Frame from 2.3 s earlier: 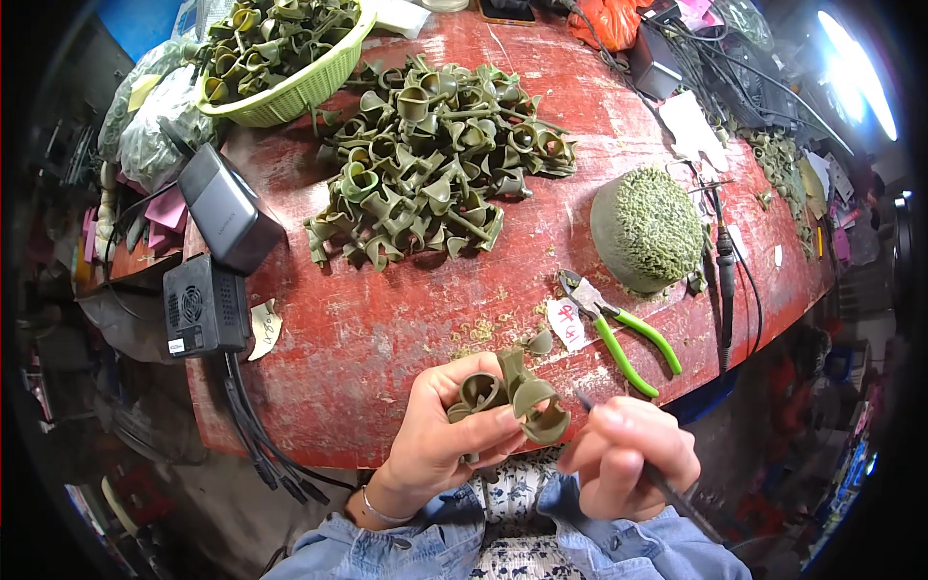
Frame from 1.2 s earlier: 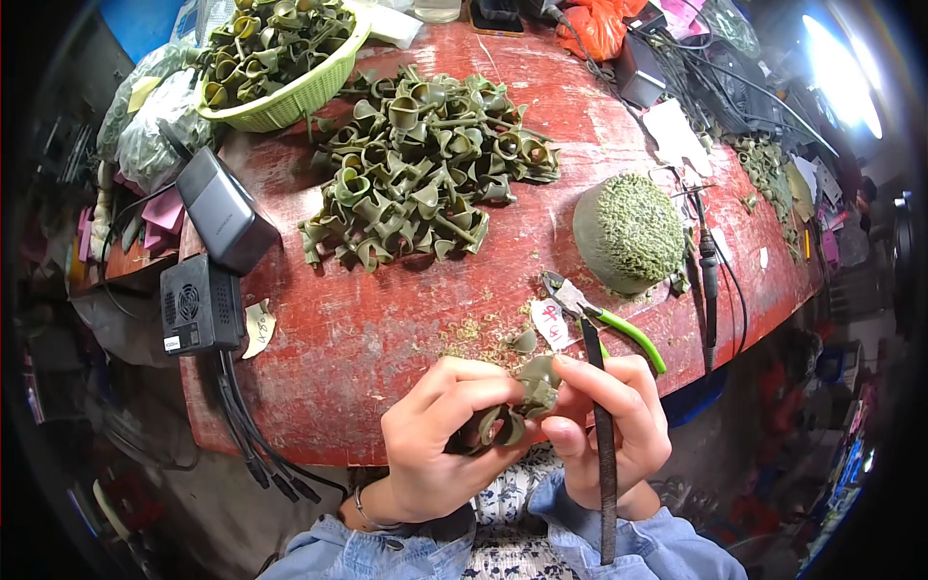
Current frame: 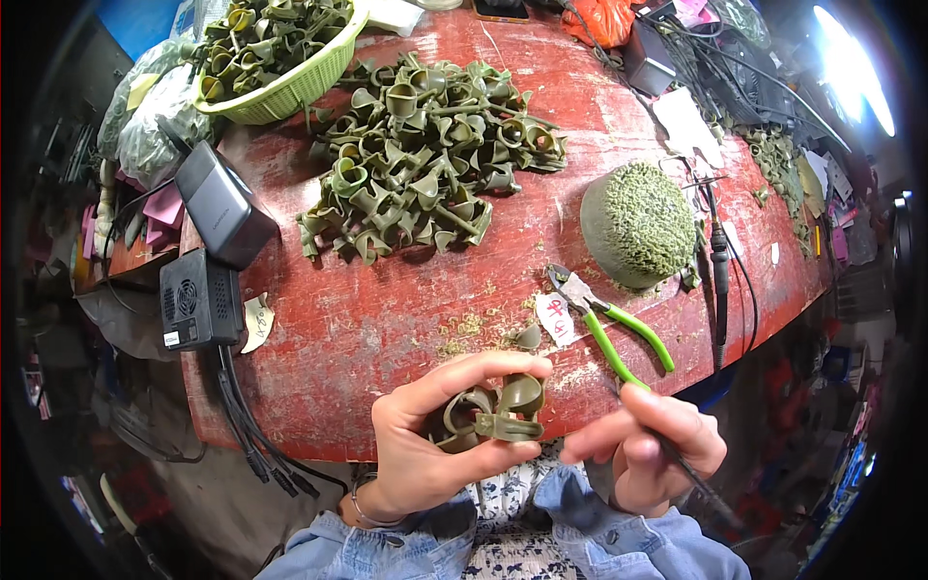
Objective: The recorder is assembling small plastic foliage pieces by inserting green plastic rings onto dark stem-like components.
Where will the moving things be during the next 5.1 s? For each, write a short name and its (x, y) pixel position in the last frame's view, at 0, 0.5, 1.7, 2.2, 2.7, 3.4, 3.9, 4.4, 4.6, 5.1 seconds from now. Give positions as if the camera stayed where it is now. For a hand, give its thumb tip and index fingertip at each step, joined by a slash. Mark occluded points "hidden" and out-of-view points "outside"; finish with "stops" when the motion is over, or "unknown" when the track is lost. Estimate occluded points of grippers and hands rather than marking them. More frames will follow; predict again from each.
olive green plastic ring cluster: (493, 413) (499, 430) (493, 431) (503, 439) (494, 422) (506, 430) (519, 403) (513, 415) (511, 422) (517, 454)
long dark metal scraping blade: (676, 457) (677, 472) (660, 495) (669, 480) (654, 504) (661, 496) (615, 451) (622, 464) (618, 471) (701, 426)
left hand: (540, 448)/(533, 364) (542, 467)/(532, 380) (553, 460)/(514, 369) (555, 475)/(514, 373) (548, 450)/(513, 357) (555, 467)/(514, 368) (550, 427)/(529, 369) (554, 451)/(512, 374) (546, 446)/(524, 384) (551, 472)/(535, 412)
right hand: (610, 454)/(635, 383) (586, 474)/(594, 436) (591, 494)/(613, 453) (583, 489)/(593, 452) (603, 484)/(622, 458) (575, 485)/(597, 453) (545, 427)/(584, 379) (561, 435)/(595, 418) (565, 444)/(596, 425) (634, 442)/(617, 429)

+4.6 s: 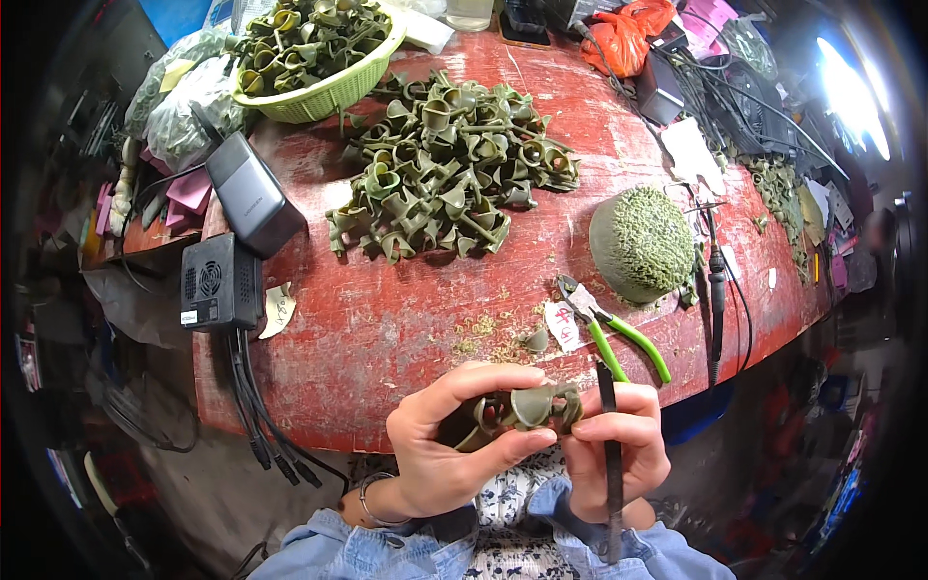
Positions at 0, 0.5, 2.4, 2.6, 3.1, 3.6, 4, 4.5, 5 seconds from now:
olive green plastic ring cluster: (515, 412) (520, 441) (516, 438) (518, 437) (520, 451) (521, 444) (525, 436) (519, 433) (528, 438)
long dark metal scraping blade: (612, 460) (688, 416) (637, 480) (631, 484) (641, 489) (636, 484) (652, 473) (715, 428) (680, 474)
left hand: (546, 435)/(528, 375) (550, 460)/(537, 401) (547, 453)/(534, 408) (540, 451)/(532, 404) (552, 474)/(538, 410) (552, 468)/(538, 407) (548, 457)/(537, 397) (550, 458)/(545, 406) (557, 455)/(555, 409)
right hand: (563, 435)/(592, 415) (627, 430)/(611, 420) (584, 480)/(600, 441) (584, 488)/(600, 448) (586, 483)/(595, 456) (593, 485)/(612, 453) (604, 452)/(607, 424) (678, 439)/(632, 423) (621, 481)/(605, 449)

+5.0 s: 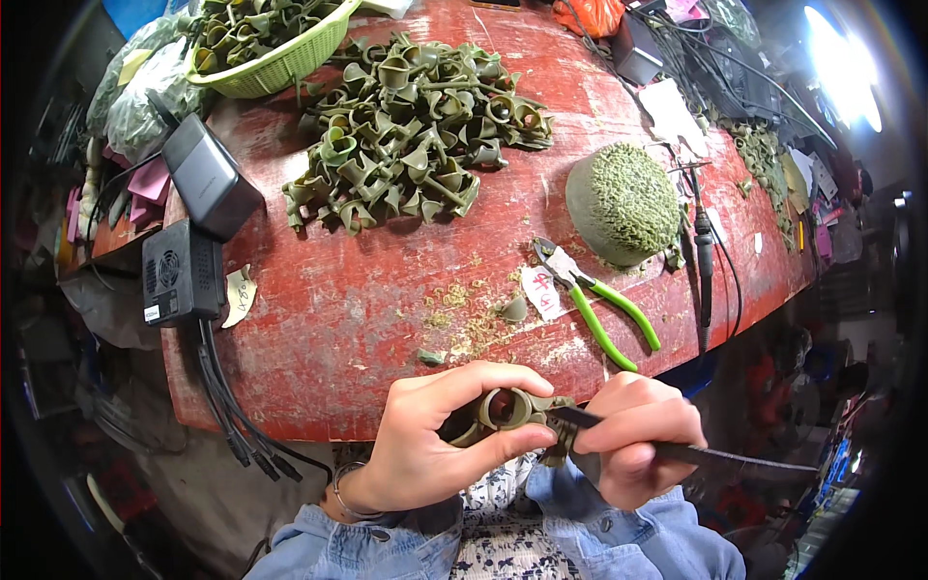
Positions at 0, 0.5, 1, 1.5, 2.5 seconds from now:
olive green plastic ring cluster: (510, 416) (501, 394) (497, 386) (473, 355) outside
long dark metal scraping blade: (682, 451) (666, 446) (660, 461) (643, 387) (627, 347)
left hand: (544, 433)/(537, 383) (501, 373)/(526, 364) (519, 391)/(523, 345) (501, 361)/(486, 321) outside
right hand: (617, 462)/(596, 426) (622, 472)/(602, 422) (578, 448)/(583, 408) (577, 352)/(555, 335) (568, 331)/(544, 327)

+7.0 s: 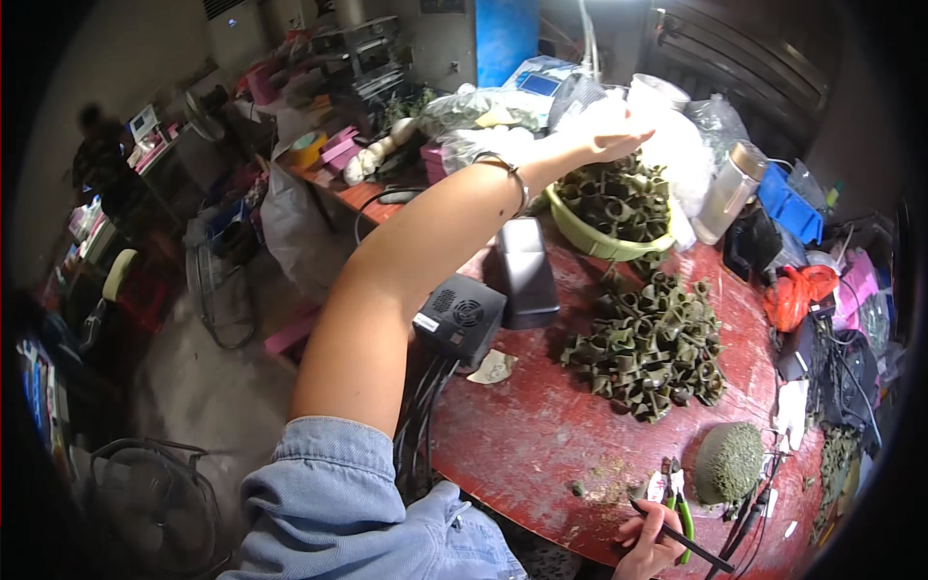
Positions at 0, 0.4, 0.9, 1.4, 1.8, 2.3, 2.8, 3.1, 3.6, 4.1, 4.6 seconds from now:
long dark metal scraping blade: hidden (682, 536) (685, 534) (676, 541) (671, 546) (665, 549) (663, 550) (658, 551) (662, 548) (669, 545) (670, 542)
loose heap of olive green plastic pieces: (648, 345) (648, 345) (648, 345) (648, 345) (648, 345) (649, 367) (636, 369) (630, 368) (641, 373) (644, 378) (654, 378)
left hand: (655, 136)/(625, 119) (648, 148)/(619, 141) (646, 150)/(615, 145) (693, 205)/(690, 182) (697, 317)/(701, 276) (710, 345)/(695, 315) (696, 310)/(666, 288) (714, 302)/(695, 284) (670, 297)/(658, 287) (665, 326)/(655, 289) (643, 327)/(634, 296)

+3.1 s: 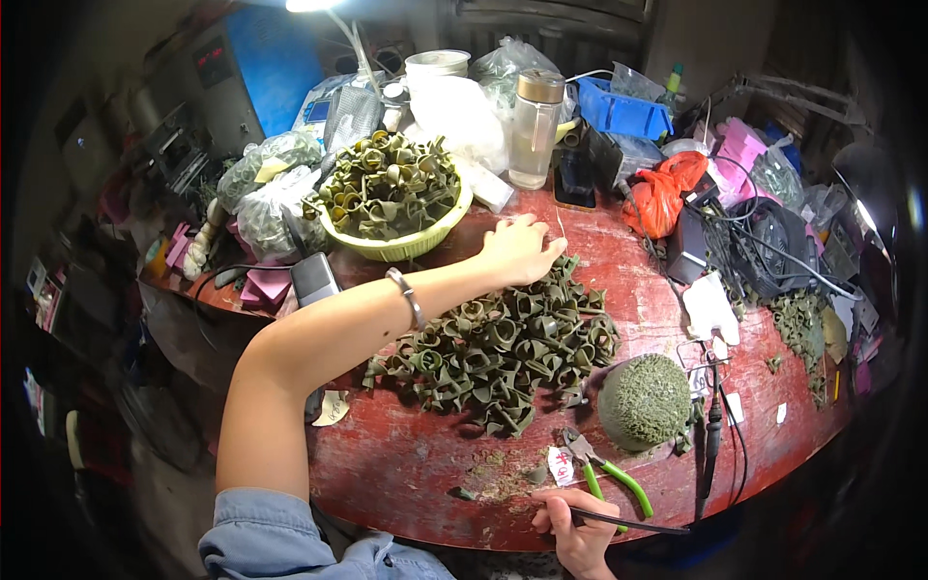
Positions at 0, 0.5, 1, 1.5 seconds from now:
left hand: (564, 245)/(541, 234) (498, 265)/(489, 257) (505, 296)/(488, 260) (470, 310)/(460, 279)

